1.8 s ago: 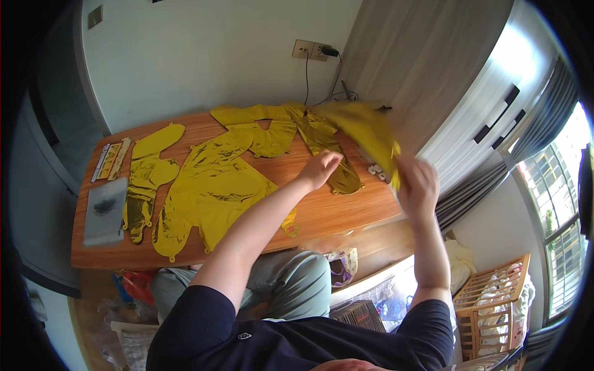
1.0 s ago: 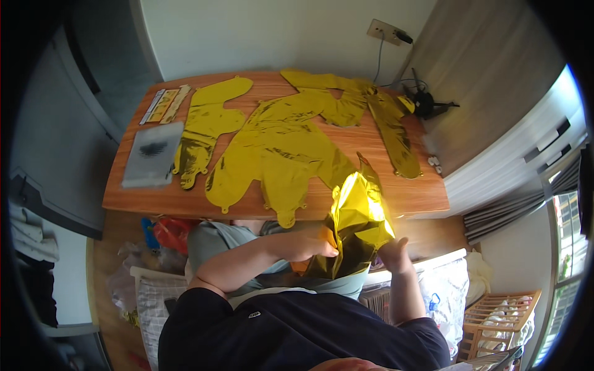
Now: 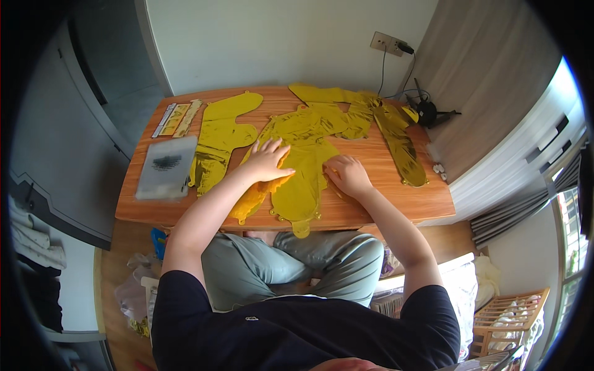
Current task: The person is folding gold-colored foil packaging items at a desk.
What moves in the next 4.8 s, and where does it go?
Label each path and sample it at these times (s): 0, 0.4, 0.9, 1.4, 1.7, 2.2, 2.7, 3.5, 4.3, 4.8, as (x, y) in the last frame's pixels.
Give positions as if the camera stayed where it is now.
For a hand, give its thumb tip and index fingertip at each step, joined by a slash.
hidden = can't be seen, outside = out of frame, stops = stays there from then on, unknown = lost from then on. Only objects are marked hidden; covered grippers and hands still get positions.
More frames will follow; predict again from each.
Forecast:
left hand: (293, 172)/(286, 144) (294, 174)/(285, 147) (287, 170)/(280, 143) (287, 174)/(280, 148) (286, 173)/(279, 146) (273, 149)/(269, 131) (283, 159)/(281, 138) (284, 162)/(286, 141) (283, 156)/(284, 139) (285, 156)/(285, 138)
right hand: (329, 171)/(328, 165) (331, 173)/(329, 166) (330, 175)/(327, 169) (329, 181)/(327, 168) (330, 182)/(327, 170) (332, 182)/(329, 168) (331, 180)/(330, 168) (335, 175)/(332, 169) (338, 171)/(335, 168) (341, 165)/(336, 154)

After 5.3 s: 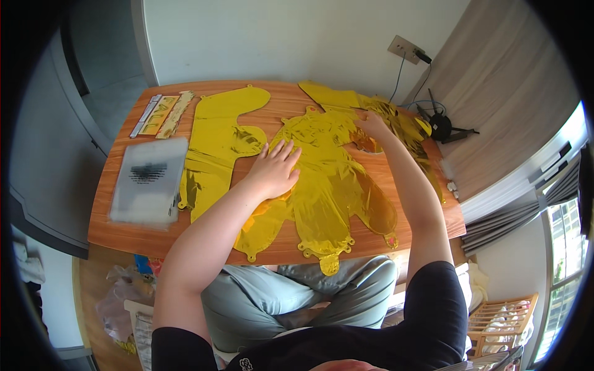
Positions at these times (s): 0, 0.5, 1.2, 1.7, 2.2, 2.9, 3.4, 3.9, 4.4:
gold foil L-shaped balloon: (322, 181) (320, 177) (319, 176) (319, 175) (318, 181) (318, 183) (318, 184) (318, 183) (309, 164)
right hand: (352, 121)/(363, 115) (349, 118)/(367, 109) (345, 122)/(364, 107) (349, 112)/(365, 102) (327, 111)/(323, 106) (316, 121)/(314, 110) (311, 125)/(315, 116) (309, 127)/(316, 109) (349, 145)/(360, 132)

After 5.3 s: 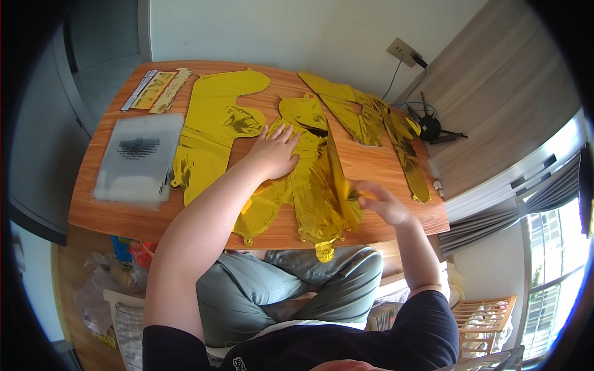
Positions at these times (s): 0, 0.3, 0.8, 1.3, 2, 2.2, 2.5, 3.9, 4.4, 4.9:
large lobed gold foil balloon: (314, 179) (312, 178) (308, 173) (303, 179) (297, 178) (286, 171) (280, 169) (277, 171) (279, 177) (286, 171)
right hand: (359, 198)/(348, 192) (346, 170)/(339, 167) (328, 155)/(328, 140) (320, 161)/(325, 139) (313, 162)/(323, 135) (311, 162)/(321, 135) (307, 159)/(318, 133) (304, 160)/(314, 134) stops

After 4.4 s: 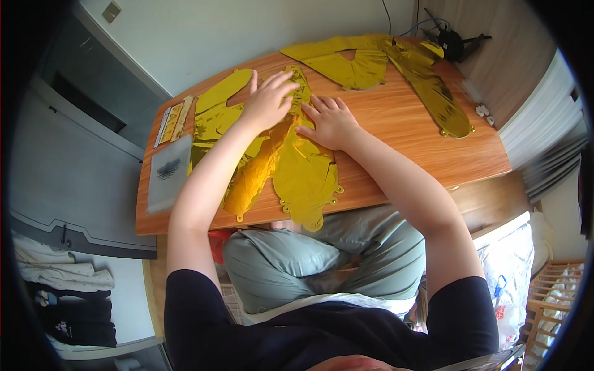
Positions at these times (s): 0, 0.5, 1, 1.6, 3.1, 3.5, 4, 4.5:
large lobed gold foil balloon: (288, 153) (279, 147) (277, 147) (277, 146) (286, 152) (285, 156) stops
left hand: (290, 97)/(295, 81) (323, 192)/(332, 176) (323, 193)/(333, 174) (323, 197)/(334, 174) (307, 92)/(312, 82) (308, 93)/(311, 80) (310, 94)/(310, 76) (265, 152)/(267, 140)

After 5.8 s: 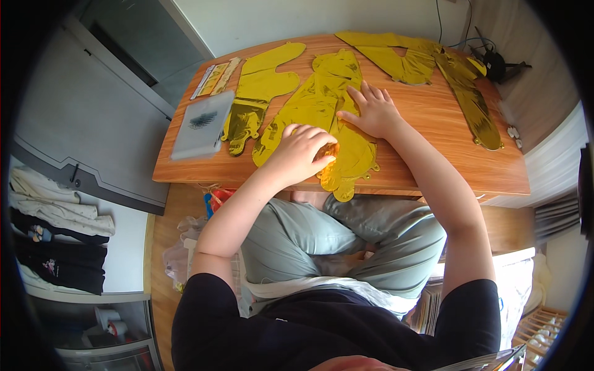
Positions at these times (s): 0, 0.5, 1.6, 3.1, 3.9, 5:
large lobed gold foil balloon: (323, 123) (330, 127) (336, 130) (335, 135) (321, 129) (338, 136)
left hand: (329, 159)/(331, 144) (326, 154)/(332, 131) (331, 162)/(333, 119) (323, 175)/(336, 117) (267, 142)/(251, 128) (330, 113)/(323, 74)

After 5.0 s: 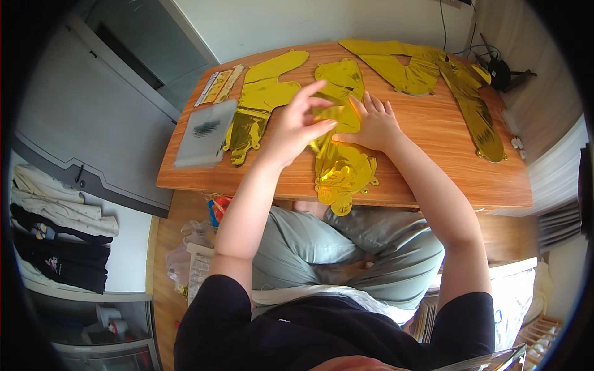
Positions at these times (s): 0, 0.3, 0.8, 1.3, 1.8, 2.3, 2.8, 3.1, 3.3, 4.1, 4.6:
large lobed gold foil balloon: (341, 148) (348, 144) (347, 142) (349, 141) (351, 147) (355, 140) (354, 141) (348, 138) stops
left hand: (332, 126)/(326, 86) (345, 112)/(351, 96) (321, 128)/(322, 105) (334, 135)/(339, 106) (333, 140)/(341, 108) (340, 141)/(343, 109) (343, 143)/(347, 110) (341, 142)/(347, 111) (338, 141)/(347, 112) (338, 134)/(345, 110) (324, 115)/(322, 93)
right hand: (337, 142)/(355, 96) (356, 140)/(353, 99) (366, 137)/(352, 97) (356, 142)/(360, 98) (343, 143)/(363, 108) (366, 128)/(362, 107) (369, 111)/(362, 98) (341, 156)/(331, 148) (341, 162)/(328, 154) (336, 171)/(322, 159) (334, 172)/(323, 162)

